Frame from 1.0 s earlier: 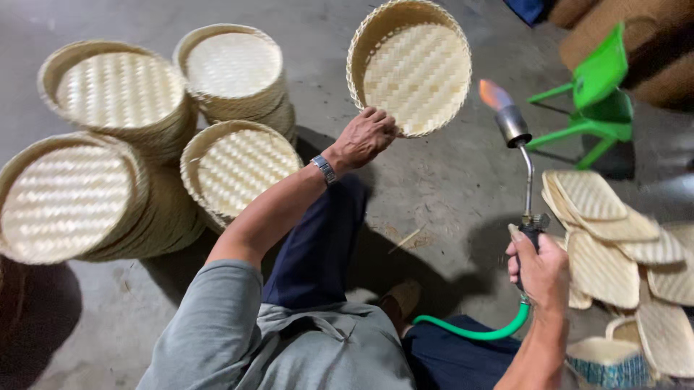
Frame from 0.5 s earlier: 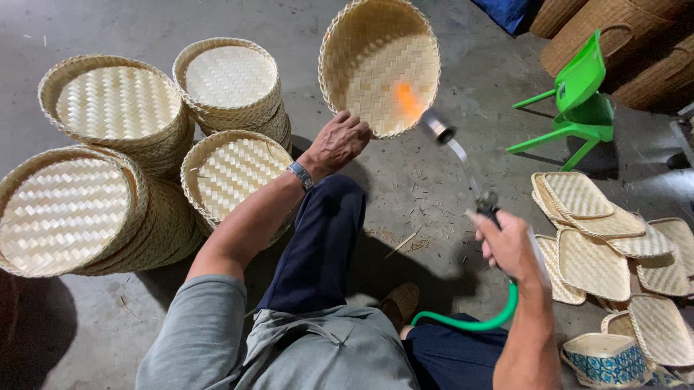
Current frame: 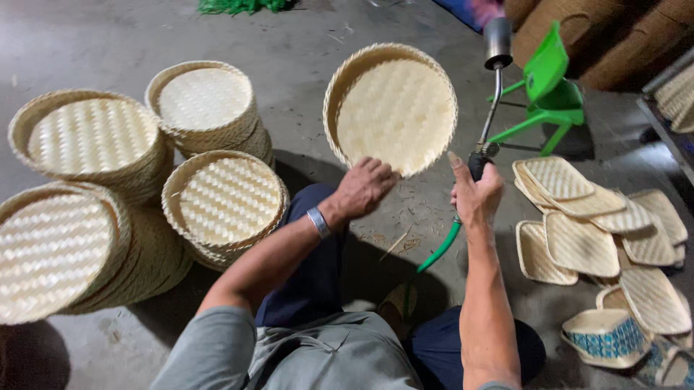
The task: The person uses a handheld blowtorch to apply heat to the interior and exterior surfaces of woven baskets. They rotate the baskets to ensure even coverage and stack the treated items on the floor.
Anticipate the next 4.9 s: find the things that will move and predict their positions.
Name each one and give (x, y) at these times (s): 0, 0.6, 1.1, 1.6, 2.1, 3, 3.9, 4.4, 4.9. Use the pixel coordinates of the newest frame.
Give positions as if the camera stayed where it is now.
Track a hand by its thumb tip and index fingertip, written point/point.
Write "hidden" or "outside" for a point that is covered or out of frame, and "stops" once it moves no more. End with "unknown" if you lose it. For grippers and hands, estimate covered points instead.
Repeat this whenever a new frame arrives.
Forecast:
round woven bamboo basket: (390, 110) (424, 178) (399, 115) (384, 97) (292, 86) (224, 185) (222, 196) stops
blowtorch with green hose: (489, 119) (514, 153) (438, 202) (465, 201) (511, 180) (491, 180) (471, 187) (481, 186) (479, 188)
left hand: (388, 184)/(396, 175) (376, 160)/(368, 136) (357, 133)/(359, 129) (346, 127)/(342, 117) (262, 128)/(258, 127) (199, 219)/(169, 214) (170, 221)/(154, 213) (173, 223)/(141, 213) (167, 219)/(154, 212)
right hand: (453, 159)/(462, 173) (483, 190)/(491, 198) (454, 235)/(454, 246) (470, 230)/(475, 250) (502, 215)/(501, 229) (484, 210)/(485, 228) (462, 215)/(464, 229) (469, 220)/(471, 235) (466, 224)/(468, 236)

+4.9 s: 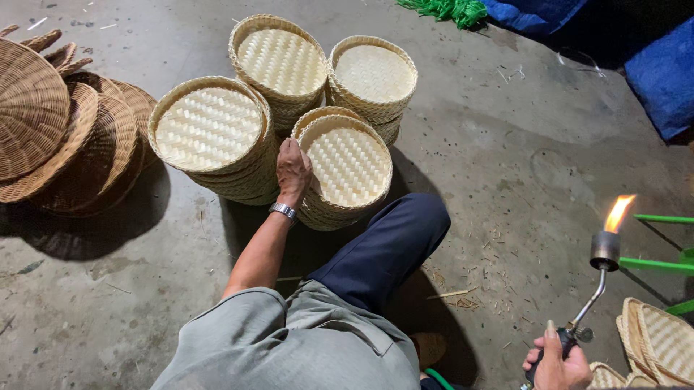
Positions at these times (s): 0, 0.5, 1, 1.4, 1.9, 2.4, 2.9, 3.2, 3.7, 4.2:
round woven bamboo basket: (344, 164) (359, 171) stops
blowtorch with green hose: (589, 304) (576, 294) (571, 329) (581, 342) (580, 362) (579, 365) (573, 365) (573, 360) (575, 337) (571, 350)
left hand: (301, 153)/(296, 142) (380, 169)/(378, 142) (546, 355)/(543, 358) (539, 358)/(544, 359) (514, 368)/(528, 369) (526, 378)/(538, 376) (523, 379)/(535, 375) (528, 375)/(536, 372) (543, 364)/(541, 355) (520, 366)/(530, 360)
right hand: (550, 328)/(543, 341) (524, 314)/(526, 321) (514, 344)/(535, 333) (556, 372)/(568, 373) (562, 366)/(583, 380) (558, 369)/(573, 378) (556, 369)/(572, 378) (553, 370)/(580, 382) outside (554, 354)/(564, 363)

